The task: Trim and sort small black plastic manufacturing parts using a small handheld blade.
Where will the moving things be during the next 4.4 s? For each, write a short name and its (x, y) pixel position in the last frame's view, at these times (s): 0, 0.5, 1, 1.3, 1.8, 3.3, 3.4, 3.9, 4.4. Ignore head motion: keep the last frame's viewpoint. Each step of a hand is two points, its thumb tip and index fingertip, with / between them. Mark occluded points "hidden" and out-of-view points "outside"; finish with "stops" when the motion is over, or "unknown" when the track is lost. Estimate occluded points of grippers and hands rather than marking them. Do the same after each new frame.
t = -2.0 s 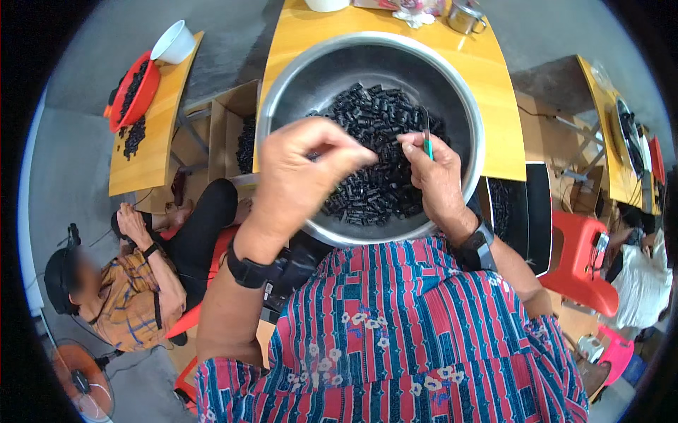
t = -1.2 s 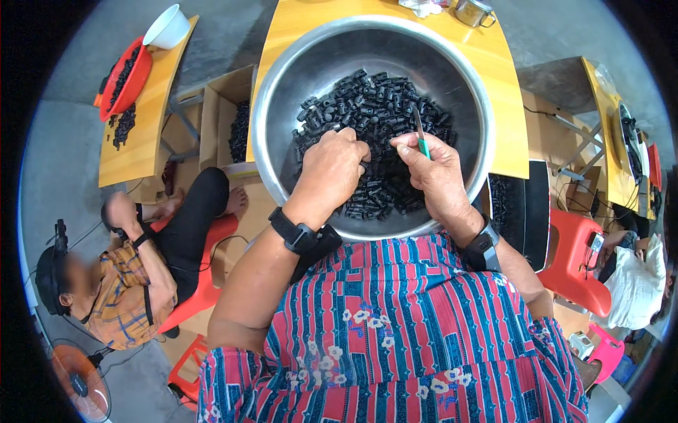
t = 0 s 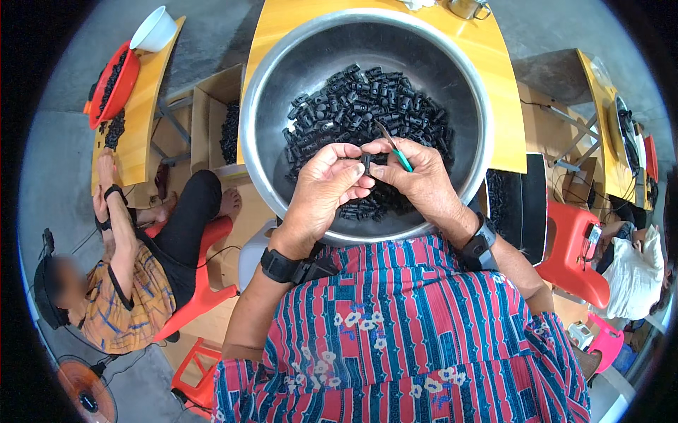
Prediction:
small knife with green handle: (395, 149) (396, 150) (393, 153) (396, 155) (366, 172) (382, 139) (388, 134) (379, 171) (378, 178)
small black plastic part: (366, 164) (370, 162) (370, 164) (366, 166) (357, 157) stops
left hand: (357, 164)/(360, 152) (359, 166)/(363, 157) (360, 169)/(365, 170) (361, 163)/(368, 169) (346, 156)/(353, 160) (344, 153)/(358, 164) (347, 153)/(360, 165) (345, 154)/(356, 158) (346, 152)/(355, 159)
right hand: (372, 171)/(369, 153) (373, 173)/(370, 154) (373, 176)/(368, 156) (373, 173)/(369, 156) (369, 179)/(381, 175) (389, 151)/(392, 158) (391, 150)/(390, 153) (377, 175)/(365, 152) (377, 182)/(363, 157)

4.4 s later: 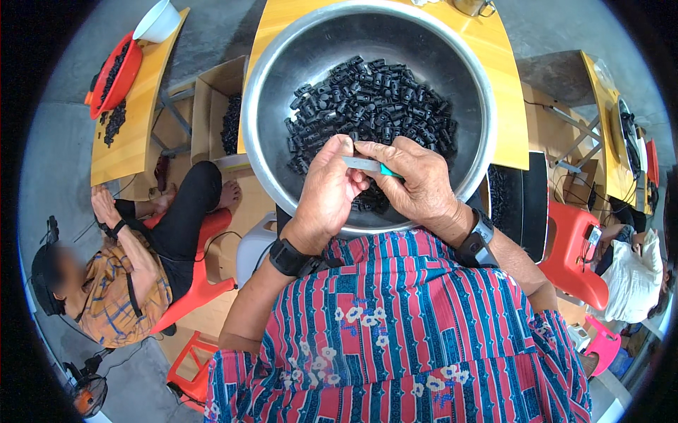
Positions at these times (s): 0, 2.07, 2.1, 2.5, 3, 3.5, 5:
small knife with green handle: (378, 167) (412, 130) (409, 131) (402, 134) (398, 139) (380, 148) (372, 153)
small black plastic part: hidden (370, 128) (370, 130) (378, 140) (376, 147) (362, 140) (369, 143)
left hand: (347, 140)/(355, 147) (362, 133)/(375, 136) (361, 135)/(375, 139) (365, 144)/(383, 147) (364, 140)/(381, 137) (351, 134)/(365, 144) (361, 142)/(368, 150)
right hand: (378, 170)/(363, 145) (388, 151)/(386, 125) (384, 154)/(382, 127) (377, 161)/(375, 129) (375, 166)/(372, 134) (382, 156)/(388, 159) (375, 161)/(385, 163)

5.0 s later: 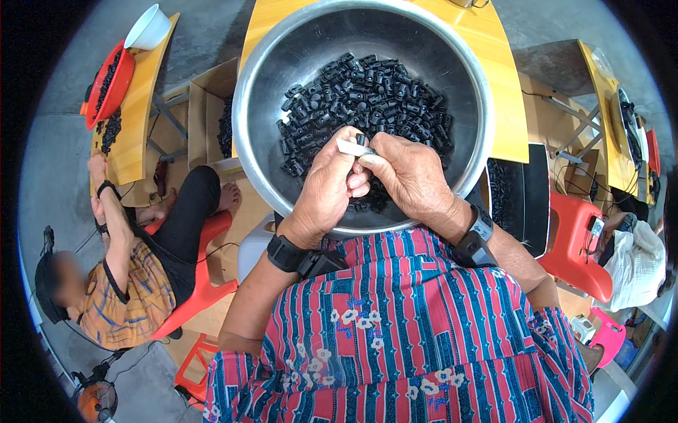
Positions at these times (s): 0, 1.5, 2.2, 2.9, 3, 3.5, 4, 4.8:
small knife with green handle: (363, 151) (376, 160) (366, 157) (361, 154) (361, 152) (393, 123) (360, 153) (359, 150)
small black plastic part: (360, 141) (345, 137) (359, 145) (360, 144) (360, 143) (351, 145) (354, 142) (357, 141)
left hand: (351, 140)/(360, 148) (335, 133)/(348, 140) (349, 137)/(357, 155) (348, 142)/(359, 153) (348, 141)/(361, 151) (340, 136)/(354, 152) (344, 138)/(353, 151) (346, 139)/(358, 144)
right hand: (366, 159)/(377, 160) (367, 166)/(360, 148) (365, 167)/(380, 161) (365, 162)/(377, 162) (364, 161)/(377, 162) (394, 131)/(388, 140) (364, 159)/(373, 160) (365, 156)/(375, 161)

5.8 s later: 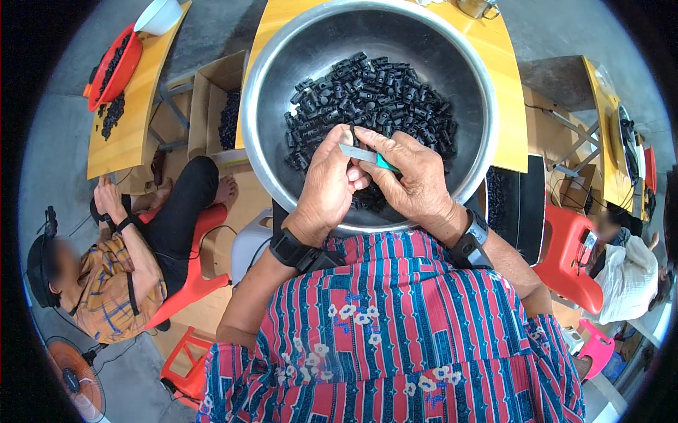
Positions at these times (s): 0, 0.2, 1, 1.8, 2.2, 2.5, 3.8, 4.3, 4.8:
small knife with green handle: (374, 158) (373, 160) (395, 137) (392, 142) (384, 138) (365, 158) (362, 153) (363, 153) (376, 157)
small black plastic part: (353, 135) (350, 136) (371, 139) (372, 148) (358, 145) (355, 143) stops
left hand: (344, 130)/(361, 138) (342, 128)/(357, 137) (350, 135)/(371, 142) (358, 141)/(378, 137) (346, 132)/(364, 150) (342, 130)/(355, 152) (347, 131)/(360, 148) stops
right hand: (372, 164)/(362, 133) (373, 167)/(361, 135) (375, 150)/(379, 135) (368, 165)/(372, 136) (377, 156)/(384, 144) (364, 168)/(379, 161) (366, 161)/(375, 156) (365, 161)/(377, 159) (362, 174)/(375, 156)

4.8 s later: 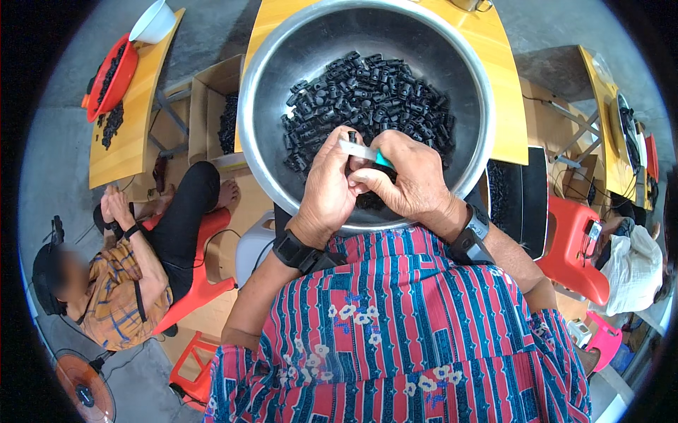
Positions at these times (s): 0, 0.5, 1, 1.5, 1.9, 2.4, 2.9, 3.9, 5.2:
small knife with green handle: (374, 155) (365, 170) (373, 159) (364, 153) (374, 141) (412, 111) (409, 108) (398, 135) (401, 142)
left hand: (340, 132)/(354, 145) (337, 132)/(352, 136) (331, 124)/(349, 142) (345, 128)/(360, 149) (348, 132)/(360, 148) (302, 110)/(322, 110) (344, 139)/(343, 127) (353, 142)/(366, 139) (353, 138)/(367, 155)
right hand: (360, 174)/(373, 155) (363, 178)/(353, 135) (364, 173)/(373, 158) (364, 163)/(378, 156) (375, 150)/(385, 151) (416, 121)/(404, 138) (413, 122)/(401, 139) (370, 161)/(371, 128) (388, 153)/(392, 142)

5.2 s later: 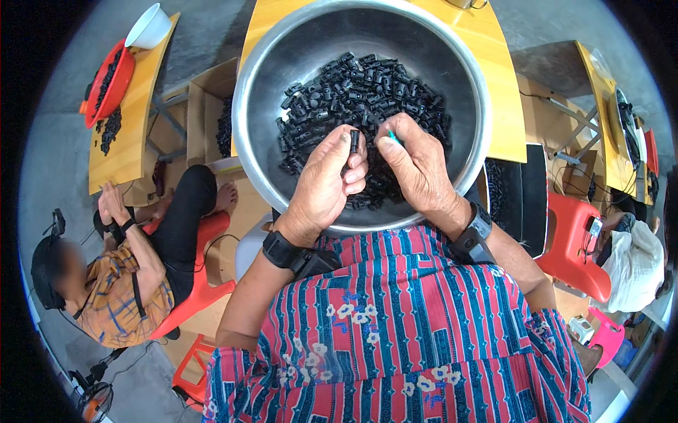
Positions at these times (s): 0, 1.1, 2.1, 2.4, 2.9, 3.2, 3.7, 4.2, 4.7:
small knife with green handle: (391, 134) (363, 156) (377, 113) (358, 146) (356, 147) (381, 116) (361, 155) (373, 146) (362, 134)
left hand: (343, 131)/(357, 148) (346, 141)/(362, 144) (346, 130)/(363, 140) (341, 132)/(355, 140) (340, 134)/(356, 138) (341, 135)/(359, 147) (334, 128)/(351, 135) stops
right hand: (377, 145)/(382, 135) (365, 165)/(378, 160) (379, 130)/(382, 141) (362, 152)/(373, 153) (359, 156)/(371, 154) (382, 133)/(385, 138) (359, 164)/(350, 129) (357, 158)/(356, 130) (365, 145)/(370, 145)

